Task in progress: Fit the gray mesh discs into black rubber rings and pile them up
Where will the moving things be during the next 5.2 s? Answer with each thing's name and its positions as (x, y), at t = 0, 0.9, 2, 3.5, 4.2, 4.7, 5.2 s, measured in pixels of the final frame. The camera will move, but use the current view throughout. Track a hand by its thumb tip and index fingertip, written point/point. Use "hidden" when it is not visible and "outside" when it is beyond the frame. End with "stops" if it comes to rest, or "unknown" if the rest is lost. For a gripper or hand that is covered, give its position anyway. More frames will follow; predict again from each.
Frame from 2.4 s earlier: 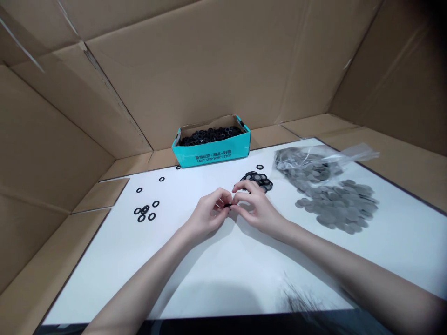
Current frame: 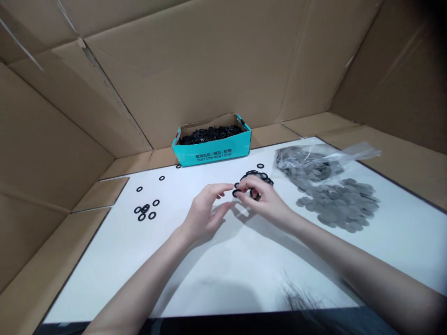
black rubber ring: (161, 178) hidden (172, 181) (174, 181) (220, 195) (229, 201) (231, 202)
gray mesh disc: hidden hidden hidden (324, 178) (224, 194) (229, 197) (231, 197)
left hand: (228, 204)/(233, 189) (169, 180)/(166, 173) (171, 183)/(174, 178) (173, 181)/(175, 179) (222, 198)/(219, 189) (231, 206)/(228, 195) (232, 203)/(231, 195)
right hand: (238, 192)/(239, 194) (259, 183)/(259, 185) (319, 187)/(314, 185) (324, 180)/(324, 185) (225, 195)/(227, 199) (231, 199)/(234, 205) (234, 201)/(233, 206)

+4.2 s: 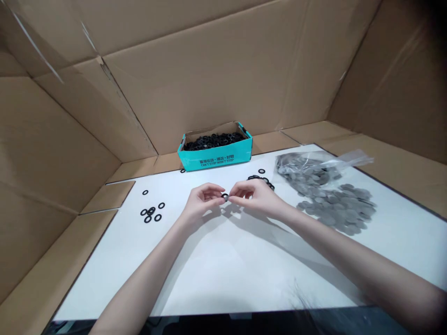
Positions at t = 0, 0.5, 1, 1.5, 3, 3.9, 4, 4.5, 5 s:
black rubber ring: (225, 197) (233, 204) stops
left hand: (227, 201)/(223, 192) (235, 208)/(232, 198) (236, 205)/(234, 198) (232, 203)/(233, 198) (232, 206)/(233, 204) (232, 210)/(234, 206) (233, 210)/(234, 206) (228, 213)/(234, 211) (230, 210)/(235, 206)
right hand: (230, 198)/(231, 201) (235, 202)/(238, 207) (238, 204)/(237, 209) (237, 205)/(239, 208) (235, 208)/(234, 207) (235, 209)/(234, 209) (235, 209)/(237, 212) stops

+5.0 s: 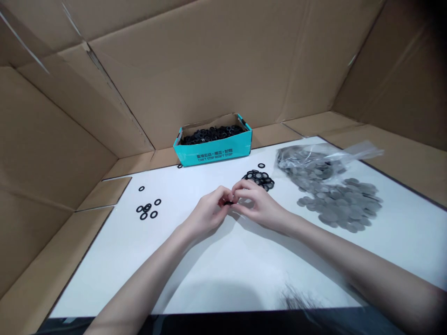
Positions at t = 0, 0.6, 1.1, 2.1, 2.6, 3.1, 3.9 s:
left hand: (227, 207)/(232, 203) (229, 206)/(230, 202) (230, 204)/(229, 200) (235, 207)/(229, 189) (238, 206)/(232, 194) (232, 205)/(233, 195) (232, 204)/(232, 196)
right hand: (232, 204)/(236, 208) (233, 203)/(234, 206) (232, 203)/(234, 205) (230, 196)/(234, 204) (227, 198)/(230, 205) stops

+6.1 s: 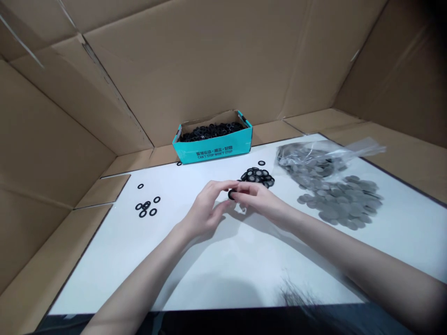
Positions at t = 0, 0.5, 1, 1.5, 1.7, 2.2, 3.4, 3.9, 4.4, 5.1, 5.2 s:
black rubber ring: (156, 199) (156, 199) (156, 199) (153, 196) (155, 197) (163, 193) (237, 202) (235, 205) stops
gray mesh disc: hidden hidden hidden hidden hidden (323, 174) (237, 197) stops
left hand: (228, 201)/(238, 186) (172, 169)/(178, 164) (164, 196)/(158, 191) (159, 199)/(158, 194) (161, 199)/(159, 194) (167, 189)/(167, 189) (240, 203)/(235, 191) (237, 199)/(235, 193) stops
right hand: (230, 194)/(230, 197) (259, 173)/(257, 172) (271, 165)/(267, 169) (319, 179)/(315, 180) (315, 182)/(312, 180) (324, 177)/(325, 177) (238, 195)/(237, 198) (236, 199)/(239, 206) stops

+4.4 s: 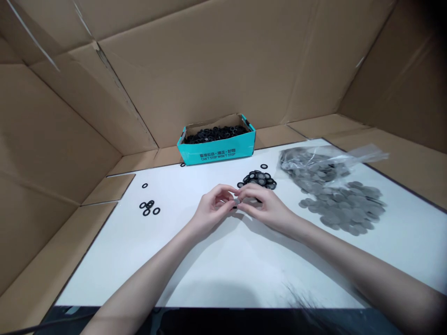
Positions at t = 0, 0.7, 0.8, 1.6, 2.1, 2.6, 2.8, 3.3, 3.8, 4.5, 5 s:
left hand: (238, 201)/(238, 195) (240, 203)/(238, 198) (240, 203)/(238, 197) (234, 205)/(233, 202) (232, 206)/(238, 206) (233, 207)/(238, 203) (235, 206)/(238, 203) (233, 207)/(237, 205) (234, 208)/(238, 205) (232, 210)/(238, 208) (235, 207)/(237, 202)

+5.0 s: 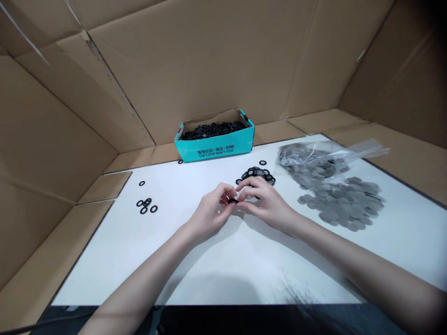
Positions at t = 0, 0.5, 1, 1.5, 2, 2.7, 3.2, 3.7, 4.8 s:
black rubber ring: (233, 201) (232, 202) (234, 201) (233, 201) (234, 199) (235, 202) (236, 201) (253, 180) hidden
left hand: (234, 204)/(235, 199) (231, 206)/(235, 203) (235, 205)/(234, 203) (233, 206)/(233, 202) (239, 206)/(237, 192) (240, 207)/(238, 193) (238, 207)/(244, 192) (204, 179)/(208, 174) (154, 193)/(155, 186)
right hand: (237, 201)/(240, 206) (237, 203)/(240, 208) (236, 202)/(241, 207) (238, 202)/(240, 206) (236, 195)/(235, 202) (232, 201)/(235, 206) (233, 202)/(230, 203) (255, 177)/(254, 179) (326, 182)/(326, 183)

